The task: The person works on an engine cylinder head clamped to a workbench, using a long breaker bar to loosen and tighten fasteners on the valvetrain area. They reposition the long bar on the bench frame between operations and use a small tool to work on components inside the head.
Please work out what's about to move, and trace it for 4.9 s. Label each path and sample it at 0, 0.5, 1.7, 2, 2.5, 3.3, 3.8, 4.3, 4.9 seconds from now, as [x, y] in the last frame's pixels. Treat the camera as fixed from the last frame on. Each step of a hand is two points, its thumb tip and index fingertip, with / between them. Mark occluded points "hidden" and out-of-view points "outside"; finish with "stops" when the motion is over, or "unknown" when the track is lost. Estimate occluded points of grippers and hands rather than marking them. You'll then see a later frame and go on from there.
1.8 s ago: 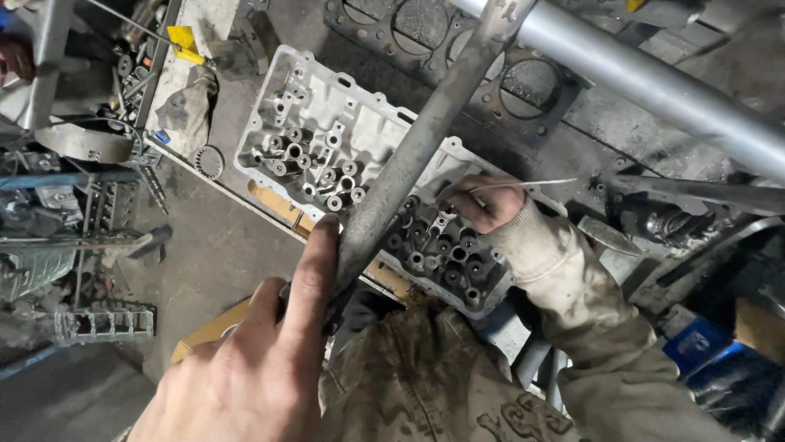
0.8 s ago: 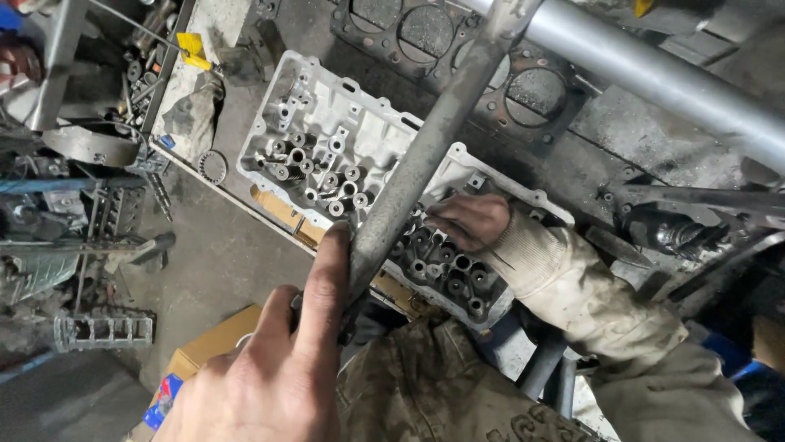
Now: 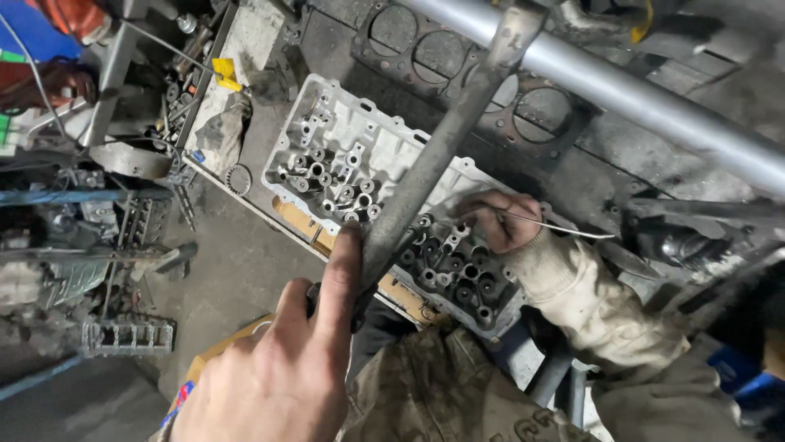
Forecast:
long steel lever bar: [410, 199] [400, 211] [505, 245] [560, 270] [545, 300] [538, 272] [527, 252] [508, 250] [504, 238]
thin bent metal pick: [546, 225] [525, 132] [594, 165] [511, 195] [508, 211] [564, 228] [599, 238] [581, 274] [567, 273]
left hand: [308, 327]/[345, 221] [295, 370]/[321, 274] outside/[458, 334] outside/[481, 315] outside/[468, 331] [447, 395]/[468, 277] [448, 422]/[444, 317] [411, 396]/[401, 316] [430, 384]/[418, 300]
right hand: [469, 211]/[457, 207] [492, 118]/[514, 6] [584, 117]/[610, 38] [488, 254]/[500, 211] [480, 245]/[502, 227] [491, 247]/[498, 225] [520, 247]/[519, 249] [515, 263]/[515, 259] [512, 259]/[513, 254]

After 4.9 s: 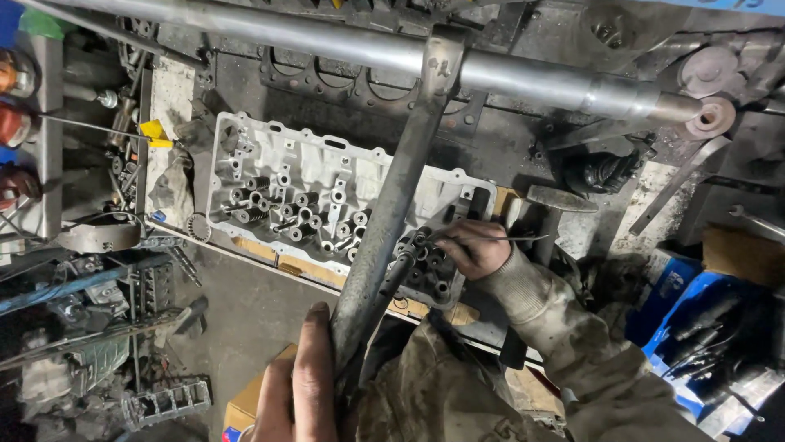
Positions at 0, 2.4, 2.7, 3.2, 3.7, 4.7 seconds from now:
long steel lever bar: [383, 231] [393, 202] [395, 189] [395, 189] [399, 181] [395, 190]
thin bent metal pick: [493, 238] [490, 246] [481, 250] [489, 245] [492, 246] [497, 246]
left hand: [350, 379]/[311, 309] [351, 314]/[335, 279] [355, 314]/[334, 269] [354, 324]/[343, 263] [365, 304]/[350, 256] [351, 305]/[344, 273]

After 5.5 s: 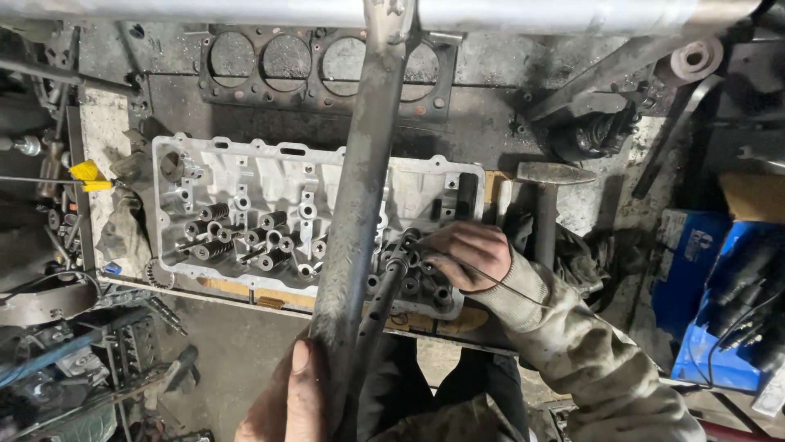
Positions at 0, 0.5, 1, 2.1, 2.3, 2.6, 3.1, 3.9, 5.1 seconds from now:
long steel lever bar: [356, 221] [355, 222] [353, 223] [310, 301] outside [261, 372] outside outside outside
thin bent metal pick: [486, 275] [486, 277] [482, 261] [497, 267] [473, 188] [402, 212] [359, 241] [103, 273] [361, 409]
left hand: [302, 350]/[311, 328] [310, 354]/[310, 326] [309, 355]/[304, 324] outside/[261, 383] outside outside unknown
right hand: [429, 255]/[428, 245] [428, 253]/[427, 245] [426, 247]/[425, 239] [465, 246]/[455, 212] [405, 200]/[407, 103] [355, 173]/[311, 133] [254, 240]/[254, 147] outside [357, 316]/[354, 285]

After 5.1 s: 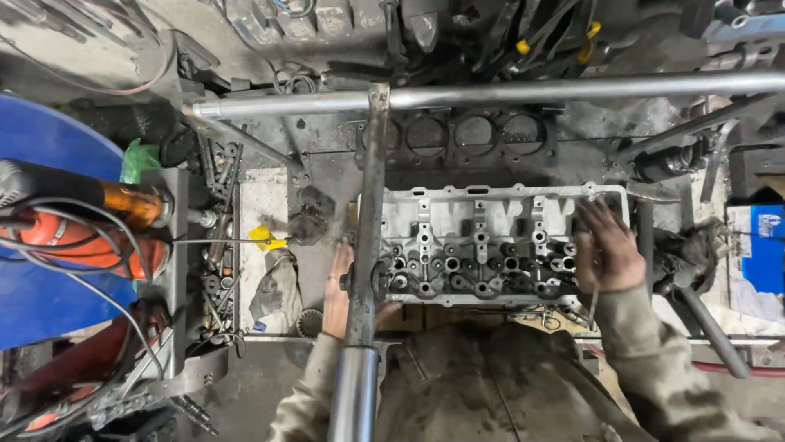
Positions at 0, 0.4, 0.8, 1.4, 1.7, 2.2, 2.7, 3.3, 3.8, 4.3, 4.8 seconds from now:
long steel lever bar: [362, 307] [362, 307] [362, 307] [362, 307] [348, 333] [350, 320] [340, 316] [326, 318] stops
thin bent metal pick: [595, 301] hidden hidden hidden hidden hidden hidden hidden hidden [659, 288] [443, 224]
left hand: [394, 296]/[351, 245] [410, 308]/[385, 270] [406, 301]/[378, 257] [409, 299]/[374, 244] [401, 291]/[390, 268] [412, 287]/[403, 267] [412, 283]/[404, 260] [416, 299]/[393, 261] [411, 293]/[386, 260] [391, 323]/[362, 298] outside
right hand: [581, 237]/[579, 214] [645, 268]/[629, 255] [638, 260]/[619, 260] [631, 251]/[616, 260] [630, 252]/[616, 256] [636, 241]/[619, 241] [631, 239]/[623, 239] [635, 242]/[628, 240] [634, 240]/[631, 239] [658, 242]/[654, 216] [419, 264]/[402, 263]

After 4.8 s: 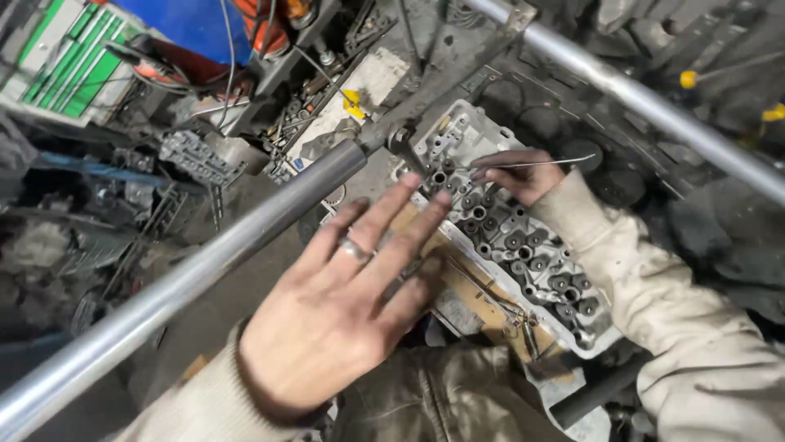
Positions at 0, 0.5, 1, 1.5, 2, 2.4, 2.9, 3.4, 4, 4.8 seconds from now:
long steel lever bar: [307, 190] [394, 166] [459, 128] [460, 130] [483, 153] [480, 140] [490, 140] [494, 145] [496, 137] [498, 147]
thin bent metal pick: [540, 162] [509, 132] [549, 156] [533, 165] [561, 158] [558, 151] [539, 189] [542, 210] [542, 208] [560, 209]
left hand: [410, 319]/[428, 271] [359, 221]/[357, 156] [431, 201]/[406, 150] [423, 205]/[402, 159] [424, 235]/[407, 189] [433, 222]/[414, 166] [443, 221]/[417, 168] [436, 232]/[413, 180] [437, 225]/[422, 160] [421, 242]/[429, 188]
right hand: [493, 175]/[480, 165] [480, 172]/[473, 171] [498, 176]/[487, 166] [495, 184]/[488, 178] [506, 183]/[491, 175] [510, 180]/[500, 161] [507, 200]/[501, 193] [503, 207]/[501, 207] stops

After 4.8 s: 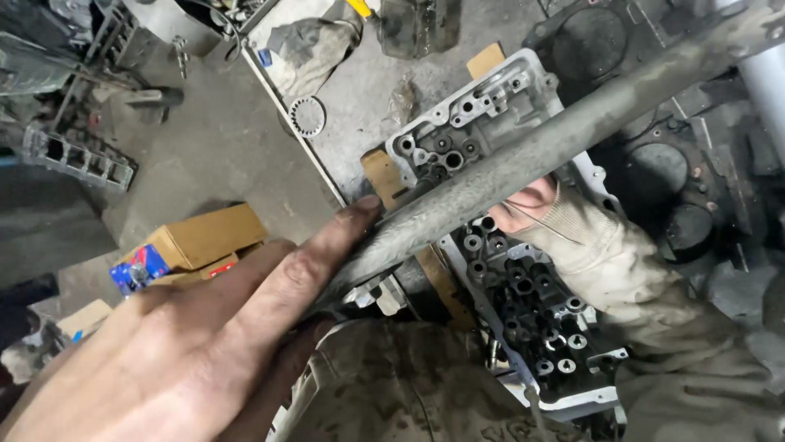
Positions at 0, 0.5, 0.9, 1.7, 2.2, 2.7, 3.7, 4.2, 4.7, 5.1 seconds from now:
long steel lever bar: [460, 199] [468, 192] [467, 190] [472, 196] [475, 204] [482, 133] [458, 180] [487, 293] [497, 301] [501, 301]
thin bent metal pick: [542, 223] [522, 226] [516, 227] [500, 246] [520, 257] [570, 263] [609, 174] hidden hidden hidden
left hand: [285, 330]/[319, 244] [274, 325]/[334, 237] [294, 323]/[343, 226] [306, 321]/[347, 236] [298, 319]/[348, 241] [323, 223]/[420, 95] [340, 309]/[464, 207] [346, 337]/[464, 240] [365, 351]/[479, 255] [368, 359]/[473, 259]
right hand: [483, 196]/[471, 191] [483, 203]/[476, 200] [479, 204]/[467, 199] [480, 205]/[469, 197] [477, 208]/[468, 199] [548, 219]/[534, 204] [617, 136]/[657, 79] [474, 251]/[507, 217] [432, 218]/[455, 199] [436, 215]/[460, 200]

